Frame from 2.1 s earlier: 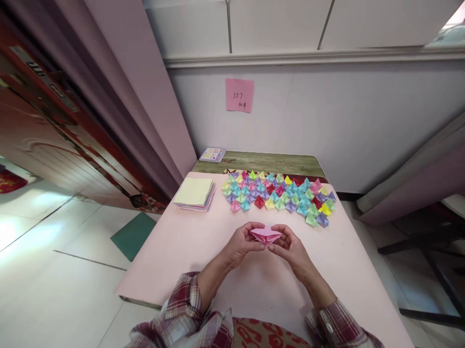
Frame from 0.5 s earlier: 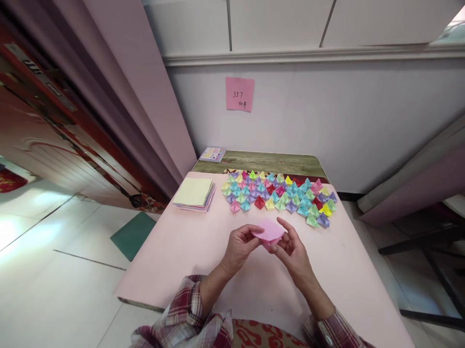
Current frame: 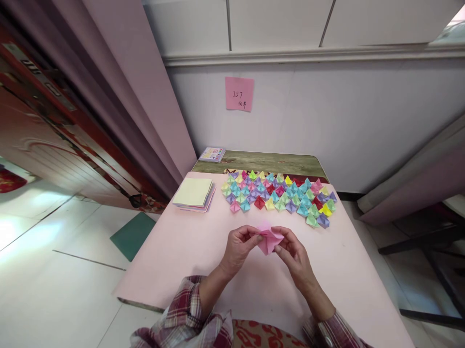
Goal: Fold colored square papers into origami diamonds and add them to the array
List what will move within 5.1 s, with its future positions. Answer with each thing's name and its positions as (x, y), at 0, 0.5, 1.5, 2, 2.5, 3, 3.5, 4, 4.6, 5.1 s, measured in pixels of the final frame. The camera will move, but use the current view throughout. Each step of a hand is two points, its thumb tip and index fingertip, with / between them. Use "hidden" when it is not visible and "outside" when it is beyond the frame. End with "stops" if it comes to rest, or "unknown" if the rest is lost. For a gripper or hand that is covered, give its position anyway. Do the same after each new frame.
pink origami paper: (269, 240) (270, 243) (268, 247) (269, 239) (266, 237) (267, 252) (265, 247) (266, 245) (271, 239) (269, 240)
left hand: (263, 236)/(262, 235) (267, 239)/(266, 239) (264, 239)/(265, 246) (264, 235)/(267, 239) (264, 236)/(260, 231) (268, 247)/(266, 233) (269, 244)/(266, 249) (268, 241)/(264, 245) (269, 244)/(262, 239) (268, 240)/(263, 237)
right hand: (274, 245)/(273, 231) (270, 241)/(271, 243) (272, 247)/(272, 250) (274, 239)/(272, 240) (272, 241)/(274, 236) (271, 243)/(271, 234) (270, 244)/(270, 246) (271, 242)/(271, 246) (277, 239)/(277, 240) (276, 240)/(275, 242)

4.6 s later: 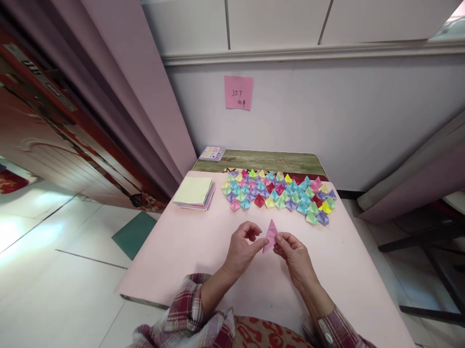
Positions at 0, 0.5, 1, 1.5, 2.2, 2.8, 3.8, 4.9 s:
pink origami paper: (270, 236) (268, 237) (268, 239) (267, 243) (268, 239) (265, 242) stops
left hand: (269, 241)/(261, 236) (267, 237)/(263, 234) (268, 235)/(264, 231) (267, 236)/(265, 235) (266, 241)/(271, 233) (264, 237)/(266, 238) (263, 238)/(259, 240) (260, 240)/(260, 245)
right hand: (277, 236)/(277, 237) (275, 237)/(274, 239) (274, 238)/(273, 241) (273, 239)/(271, 243) (272, 240)/(270, 244) (270, 241)/(268, 245) (270, 244)/(270, 249) (267, 244)/(267, 247)

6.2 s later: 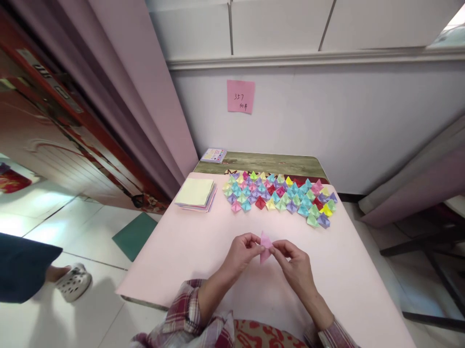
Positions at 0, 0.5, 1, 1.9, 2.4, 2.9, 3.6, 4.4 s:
pink origami paper: (265, 246) (265, 244) (264, 242) (270, 243) (267, 244) (268, 248) (272, 262) (269, 285)
left hand: (267, 246)/(262, 246) (266, 241)/(263, 245) (268, 245)/(267, 245) (273, 246)/(272, 247) (264, 240)/(267, 244) (269, 250)/(269, 250) (271, 261)/(270, 269) (264, 278)/(264, 290)
right hand: (271, 248)/(271, 251) (272, 245)/(271, 247) (271, 247)/(269, 248) (279, 240)/(276, 242) (279, 240)/(270, 239) (271, 249)/(267, 249) (274, 258)/(273, 258) (272, 277)/(271, 278)

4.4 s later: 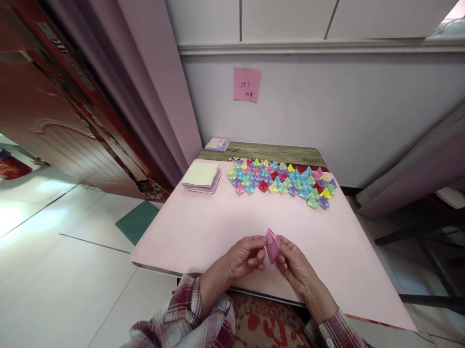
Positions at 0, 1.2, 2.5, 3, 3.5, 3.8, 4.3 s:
pink origami paper: (272, 246) (277, 260) (270, 228) (271, 230) (272, 229) (275, 231) (276, 231)
left hand: (268, 239)/(268, 250) (272, 256)/(275, 261) (271, 227)/(268, 232) (266, 223)/(269, 231) (269, 227)/(268, 235) (272, 230)/(271, 237) (272, 233)/(273, 237)
right hand: (275, 240)/(274, 243) (280, 253)/(276, 257) (274, 223)/(273, 230) (277, 236)/(270, 231) (275, 233)/(274, 235) (276, 236)/(273, 237) (281, 237)/(272, 238)

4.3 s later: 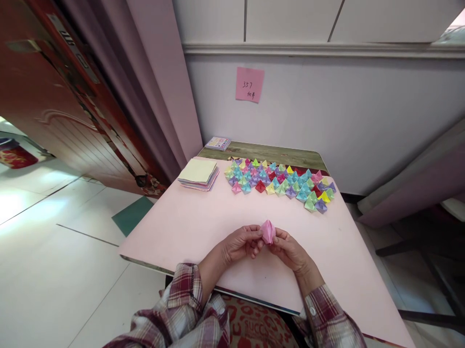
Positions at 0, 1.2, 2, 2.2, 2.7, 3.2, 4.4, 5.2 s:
pink origami paper: (268, 232) (266, 231) (262, 239) (263, 230) stops
left hand: (264, 233)/(265, 238) (269, 235)/(265, 237) (266, 235)/(260, 235) (265, 229)/(260, 231) (265, 231)/(259, 230) (256, 224)/(255, 228) (263, 233)/(260, 231) (263, 232)/(258, 223)
right hand: (272, 237)/(264, 239) (268, 229)/(270, 230) (266, 232)/(265, 226) (265, 232)/(266, 221) (265, 233)/(265, 227) (265, 237)/(257, 229) (263, 234)/(263, 223) (265, 232)/(264, 233)

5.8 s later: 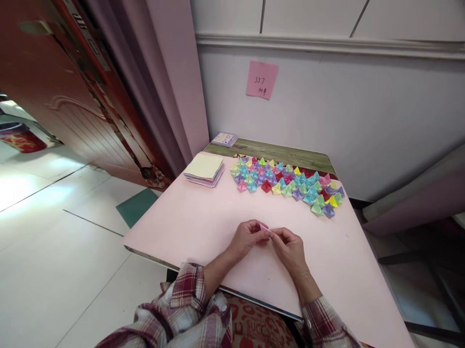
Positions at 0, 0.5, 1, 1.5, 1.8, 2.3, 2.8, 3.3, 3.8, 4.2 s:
pink origami paper: (264, 228) (266, 233) (264, 236) (263, 229) (264, 229) (262, 228) (267, 229) (268, 235) (270, 237) (269, 233)

